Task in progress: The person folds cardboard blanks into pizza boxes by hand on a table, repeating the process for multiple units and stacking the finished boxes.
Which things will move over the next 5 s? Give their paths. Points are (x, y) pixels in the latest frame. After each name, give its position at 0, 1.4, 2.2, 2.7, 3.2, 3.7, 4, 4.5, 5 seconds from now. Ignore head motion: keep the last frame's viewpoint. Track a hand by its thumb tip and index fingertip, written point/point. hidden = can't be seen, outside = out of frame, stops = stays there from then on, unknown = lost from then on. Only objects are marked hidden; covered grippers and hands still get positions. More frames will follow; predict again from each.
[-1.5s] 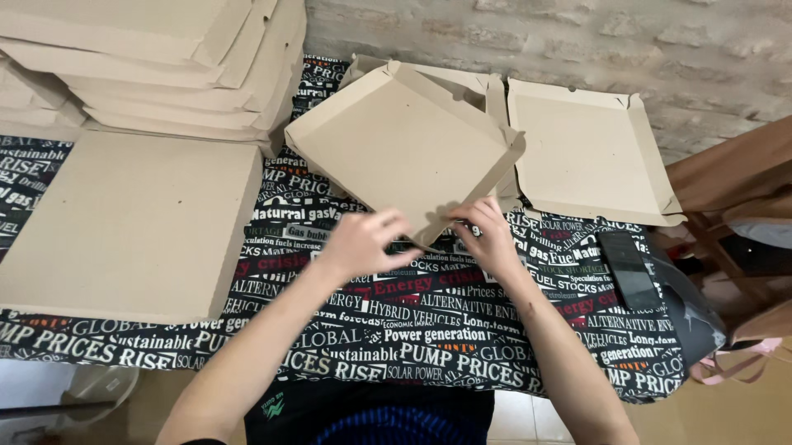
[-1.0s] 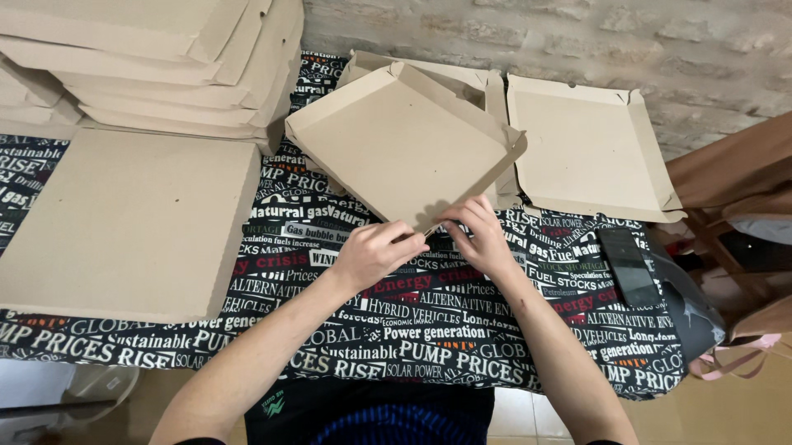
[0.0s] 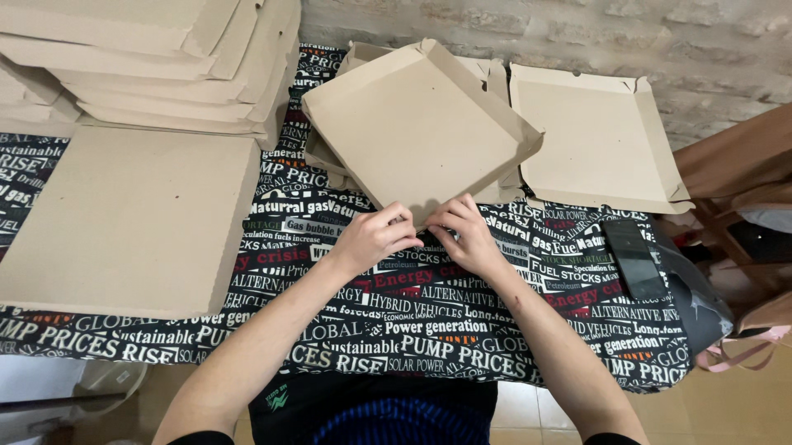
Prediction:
cardboard pizza box lid with thumb notch: (420, 132) (420, 150) (449, 146) (458, 145) (471, 140) (649, 67) (533, 80) (434, 125) (444, 132)
folded cardboard pizza box base: (408, 124) (408, 124) (408, 124) (408, 124) (408, 124) (409, 148) (403, 161) stops
left hand: (421, 237)/(408, 237) (364, 196)/(368, 191) (418, 228)/(407, 231) (417, 231)/(405, 209) (378, 183)/(375, 168) (366, 212)/(362, 206) (407, 211)/(390, 165) (334, 155)/(312, 126) (390, 206)/(368, 146)
right hand: (430, 226)/(427, 225) (488, 222)/(463, 206) (459, 216)/(459, 217) (462, 215)/(463, 216) (507, 192)/(508, 196) (644, 174)/(688, 163) (547, 183)/(557, 190) (532, 178)/(538, 179) (522, 180)/(552, 159)

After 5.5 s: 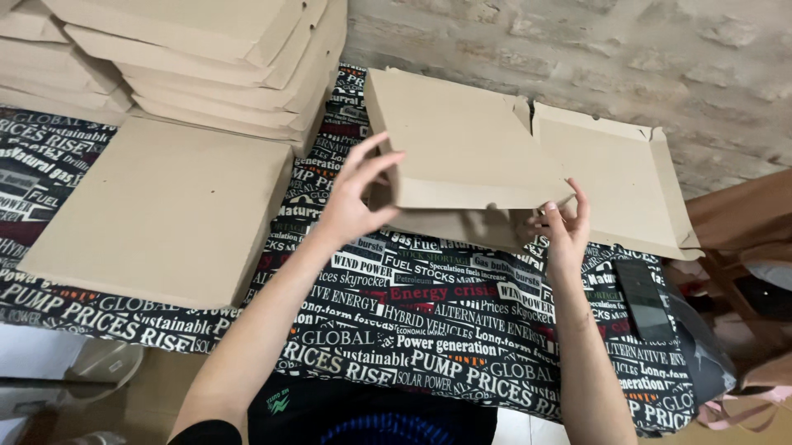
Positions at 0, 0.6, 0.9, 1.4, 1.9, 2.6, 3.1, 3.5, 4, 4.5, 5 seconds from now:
cardboard pizza box lid with thumb notch: (465, 143) (471, 152) (475, 151) (482, 127) (480, 129) (467, 127) (440, 140) (437, 141) (431, 132) (439, 137) (471, 130)
left hand: (404, 201)/(404, 156) (456, 217)/(466, 211) (465, 214)/(469, 207) (480, 154)/(482, 152) (493, 167)/(490, 171) (473, 149)/(501, 132) (484, 157)/(518, 141) (482, 156)/(517, 136) (449, 133)/(478, 136) (395, 92)/(408, 89) (365, 120)/(389, 101)
right hand: (552, 206)/(571, 180) (493, 222)/(499, 206) (517, 211)/(510, 216) (545, 173)/(535, 189) (546, 174)/(537, 191) (549, 175)/(535, 182) (516, 188)/(539, 186) (515, 188)/(535, 185) (519, 199)/(530, 153) (547, 158)/(515, 158) (578, 147)/(561, 132)

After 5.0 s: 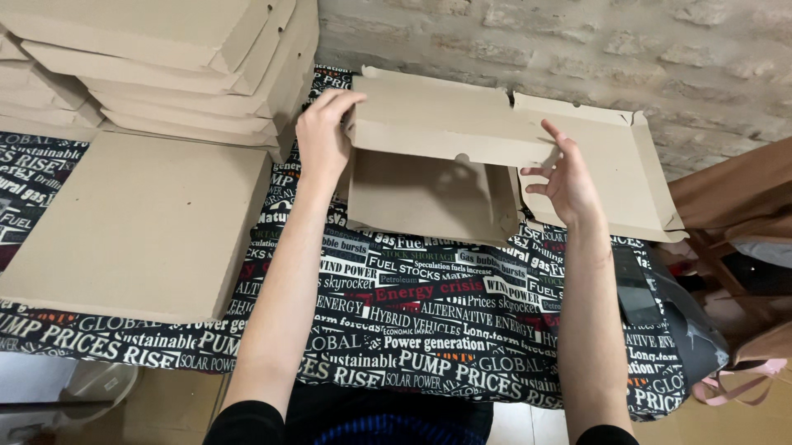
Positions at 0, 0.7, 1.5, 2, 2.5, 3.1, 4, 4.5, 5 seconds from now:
cardboard pizza box lid with thumb notch: (450, 124) (446, 117) (433, 167) (433, 171) (433, 174) (431, 172) stops
left hand: (343, 119)/(365, 99) (340, 127)/(364, 95) (350, 230)/(360, 177) (361, 239)/(362, 179) (359, 246)/(361, 186) (349, 246)/(353, 182) (352, 237)/(351, 181) (352, 240)/(353, 187) (393, 235)/(395, 201)
right hand: (558, 135)/(541, 120) (565, 131)/(537, 124) (498, 270)/(515, 214) (504, 265)/(513, 217) (501, 259)/(516, 214) (502, 260)/(515, 214) (501, 259)/(514, 216) (503, 266)/(511, 219) (495, 253)/(509, 211)

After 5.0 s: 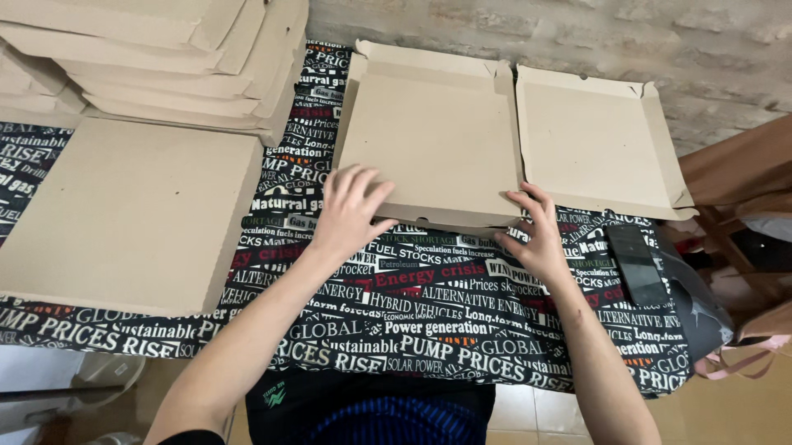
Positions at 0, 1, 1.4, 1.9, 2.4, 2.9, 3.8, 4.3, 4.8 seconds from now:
cardboard pizza box lid with thumb notch: (427, 150) (423, 148) (422, 156) (415, 145) (145, 204) (136, 213) (107, 208) stops
left hand: (392, 220)/(392, 185) (366, 188)/(344, 159) (350, 169)/(347, 172) (321, 188)/(313, 183) (122, 304)/(30, 321) (218, 286)/(207, 240) (380, 211)/(377, 178) (374, 173)/(374, 174) (373, 180)/(375, 181)
right hand: (497, 236)/(511, 192) (505, 209)/(513, 186) (507, 217)/(513, 188) (539, 202)/(501, 193) (518, 204)/(499, 204) (511, 211)/(495, 212) (472, 243)/(468, 233) stops

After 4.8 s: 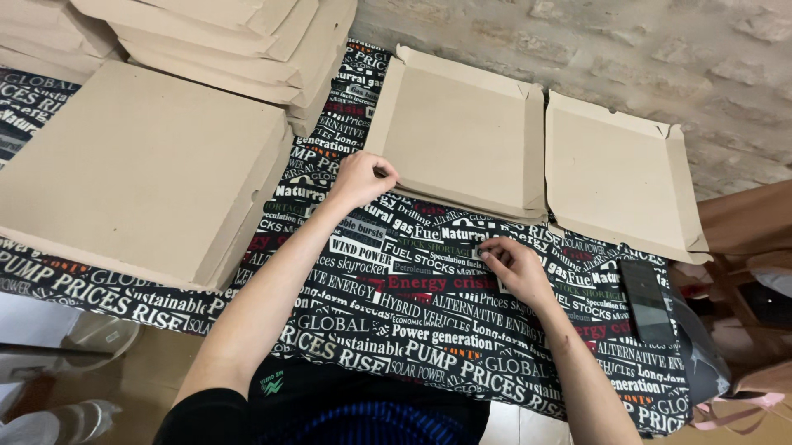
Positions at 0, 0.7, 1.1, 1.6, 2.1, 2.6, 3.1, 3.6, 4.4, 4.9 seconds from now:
creased cardboard pizza box blank: (458, 132) (497, 165) (487, 170) (485, 168) (489, 168) (490, 169) (479, 166) (467, 163) (465, 154) (481, 163)
left hand: (398, 180)/(400, 181) (470, 255)/(484, 251) (448, 243)/(445, 244) (451, 241)/(447, 246) (441, 242)/(431, 247) (440, 248)/(438, 248) (410, 230)/(429, 224) (446, 248)/(457, 229) (436, 253)/(432, 246) (442, 242)/(439, 242)
right hand: (485, 257)/(480, 247) (484, 234)/(475, 223) (466, 244)/(466, 241) (463, 242)/(463, 239) (466, 245)/(461, 242) (465, 243)/(462, 244) (477, 241)/(477, 235) (462, 247)/(459, 232) (476, 233)/(474, 230) (475, 233)/(467, 234)

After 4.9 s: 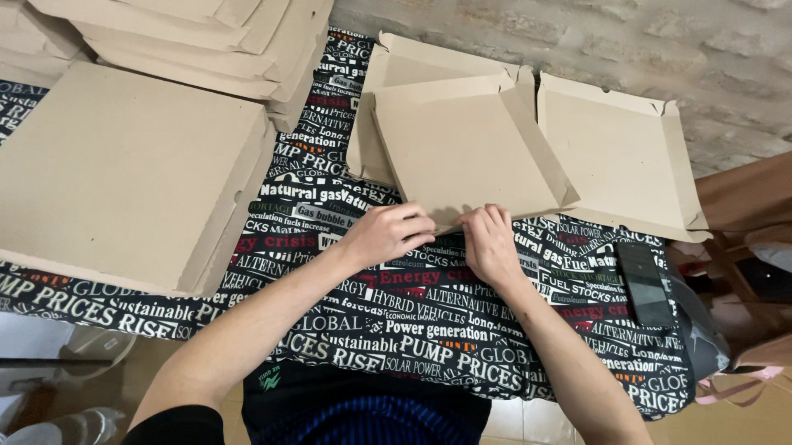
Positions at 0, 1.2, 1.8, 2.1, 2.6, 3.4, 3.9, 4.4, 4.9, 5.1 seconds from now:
creased cardboard pizza box blank: (470, 151) (448, 148) (432, 148) (444, 147) (442, 131) (446, 151) (450, 146) stops
left hand: (433, 234)/(430, 234) (407, 204)/(416, 200) (433, 250)/(438, 237) (438, 252)/(427, 243) (365, 187)/(366, 192) (425, 246)/(410, 225) (429, 235)/(418, 239) (422, 229)/(424, 230) stops
right hand: (467, 223)/(458, 225) (463, 234)/(457, 217) (463, 230)/(461, 225) (447, 239)/(446, 232) (509, 213)/(511, 210) (469, 231)/(464, 231) (448, 225)/(447, 220) stops

